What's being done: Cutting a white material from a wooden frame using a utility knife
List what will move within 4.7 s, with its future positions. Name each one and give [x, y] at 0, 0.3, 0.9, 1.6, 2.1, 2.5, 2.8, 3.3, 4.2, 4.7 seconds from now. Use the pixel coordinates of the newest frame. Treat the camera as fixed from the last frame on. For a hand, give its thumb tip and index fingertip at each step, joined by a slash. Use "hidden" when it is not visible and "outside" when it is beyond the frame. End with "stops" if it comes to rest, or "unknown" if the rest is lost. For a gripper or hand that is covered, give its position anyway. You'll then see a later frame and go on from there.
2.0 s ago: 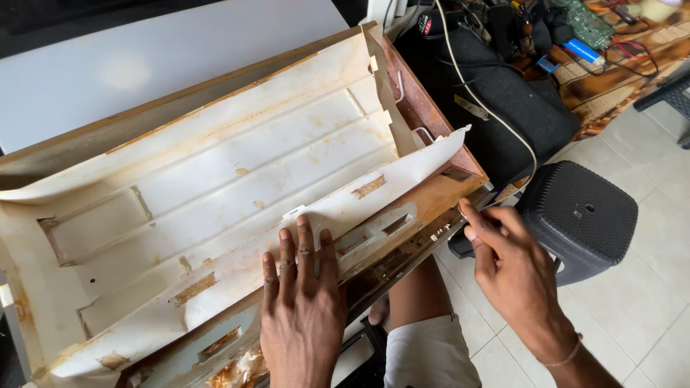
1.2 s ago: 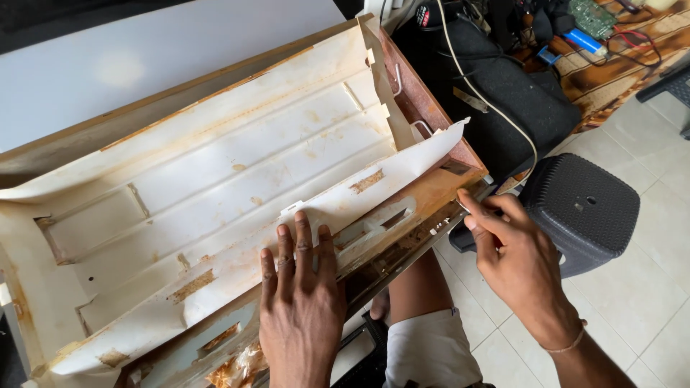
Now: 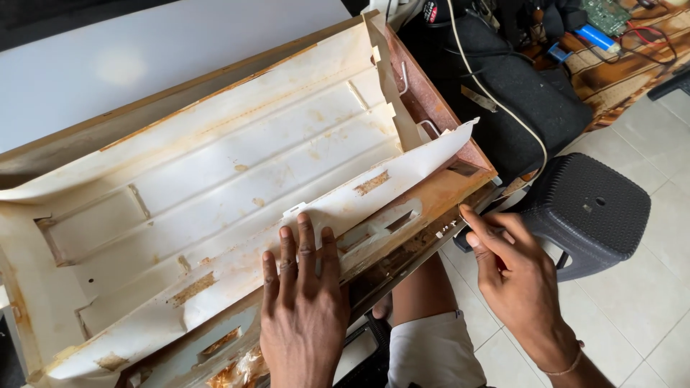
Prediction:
red utility knife: [483, 225] [483, 226] [493, 214] [489, 214] [485, 220] [478, 224] stops

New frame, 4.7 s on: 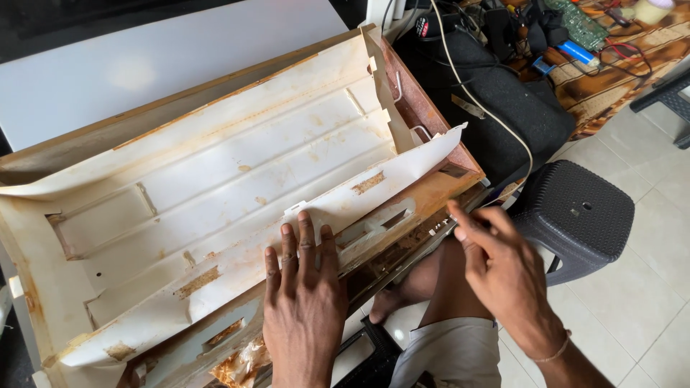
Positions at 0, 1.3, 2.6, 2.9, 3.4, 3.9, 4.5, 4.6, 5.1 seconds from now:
red utility knife: [471, 222] [463, 229] [472, 220] [470, 222] [465, 226] [474, 211] [468, 218] [459, 234] [465, 223]
right hand: [472, 239]/[451, 203] [461, 248]/[439, 212] [473, 243]/[452, 203] [468, 241]/[448, 206] [462, 246]/[442, 208] [473, 229]/[451, 196] [468, 239]/[448, 198] [456, 251]/[433, 215] [460, 240]/[442, 206]

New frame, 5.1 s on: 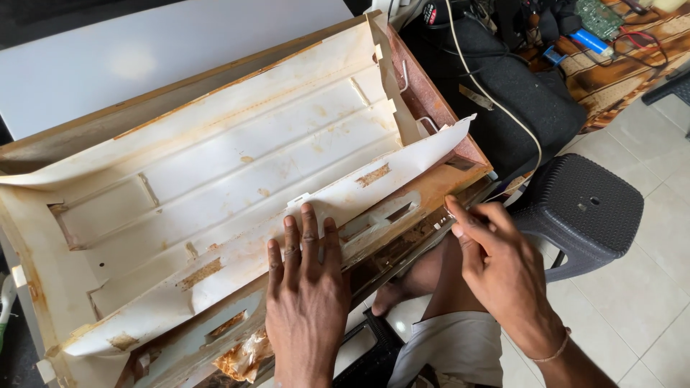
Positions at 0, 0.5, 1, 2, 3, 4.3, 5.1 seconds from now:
red utility knife: [471, 218] [463, 231] [461, 237] [459, 234] [459, 236] [463, 232] [454, 238]
right hand: [466, 234]/[448, 200] [459, 248]/[439, 213] [452, 249]/[436, 219] [455, 250]/[434, 214] [456, 257]/[436, 214] [456, 250]/[439, 210] [455, 255]/[429, 216]

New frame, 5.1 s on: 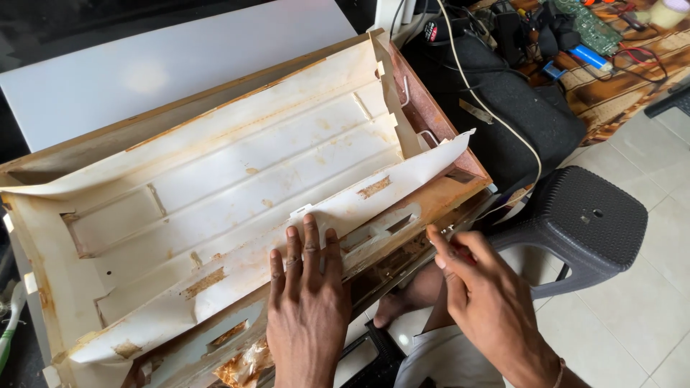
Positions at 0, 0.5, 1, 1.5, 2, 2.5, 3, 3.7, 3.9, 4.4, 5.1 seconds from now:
red utility knife: [454, 249] [467, 242] [476, 230] [478, 221] [491, 227] [483, 227] [480, 223] [493, 207] [501, 218] [506, 210] [500, 222]
left hand: [331, 274]/[328, 231] [333, 273]/[328, 232] [330, 275]/[327, 232] [331, 274]/[328, 235] [331, 272]/[328, 233] [330, 270]/[325, 232] [358, 297]/[326, 235] [333, 276]/[326, 236] stops
right hand: [454, 267]/[428, 227] [457, 261]/[441, 218] [471, 246]/[452, 208] [473, 237]/[456, 201] [488, 233]/[464, 206] [482, 239]/[441, 219] [483, 245]/[441, 218] [493, 223]/[459, 213] [500, 228]/[451, 212] [503, 220]/[461, 206] [504, 242]/[462, 217]

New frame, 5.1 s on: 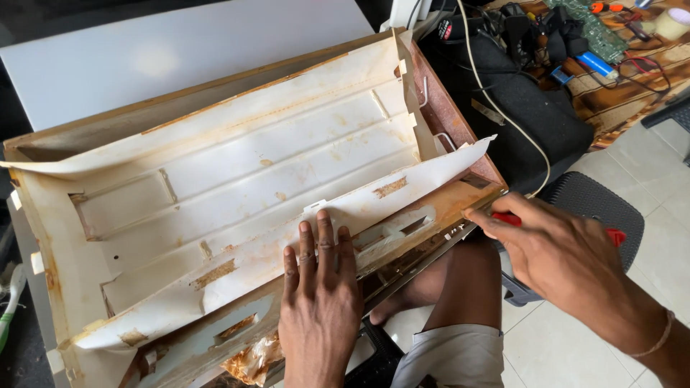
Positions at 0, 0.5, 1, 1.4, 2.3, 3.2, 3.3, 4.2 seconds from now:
red utility knife: [513, 221] [554, 233] [526, 246] [522, 259] [361, 350] outside outside [322, 345]
rusty frame with white liner: [246, 197] [246, 197] [250, 196] [254, 195] [277, 204] [278, 190] [269, 186] [269, 186]
left hand: [341, 271]/[339, 230] [343, 268]/[339, 229] [350, 272]/[344, 228] [381, 267]/[349, 233] [365, 370]/[329, 335] [274, 375]/[233, 365] [259, 371]/[217, 365] [340, 353]/[311, 295]
right hand: [517, 241]/[474, 215] [524, 218]/[514, 194] [522, 222]/[513, 191] [516, 235]/[517, 203] [354, 368]/[351, 334] [497, 212]/[513, 176] [498, 217]/[519, 180] [478, 220]/[487, 180]

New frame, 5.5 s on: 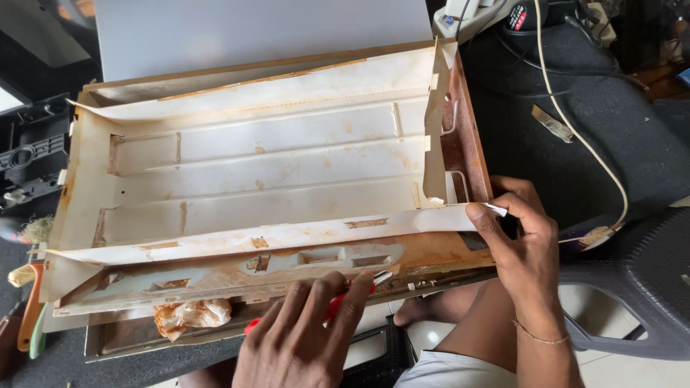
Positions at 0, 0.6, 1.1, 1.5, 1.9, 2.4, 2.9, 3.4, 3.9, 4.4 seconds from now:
red utility knife: [334, 306] [373, 376] [380, 371] [400, 365] [406, 356] [386, 330] [395, 297] [387, 296] [354, 323] [349, 318]
rusty frame with white liner: [262, 178] [253, 185] [251, 182] [247, 184] [243, 184] [251, 180] [264, 176] stops
left hand: [334, 306]/[364, 267] [351, 378]/[381, 328] [379, 377]/[392, 362] [394, 362]/[414, 354] [391, 339]/[424, 364] [399, 358]/[384, 287] [412, 293]/[408, 282] [407, 276]/[404, 267] [394, 298]/[399, 275] [396, 305]/[398, 269]

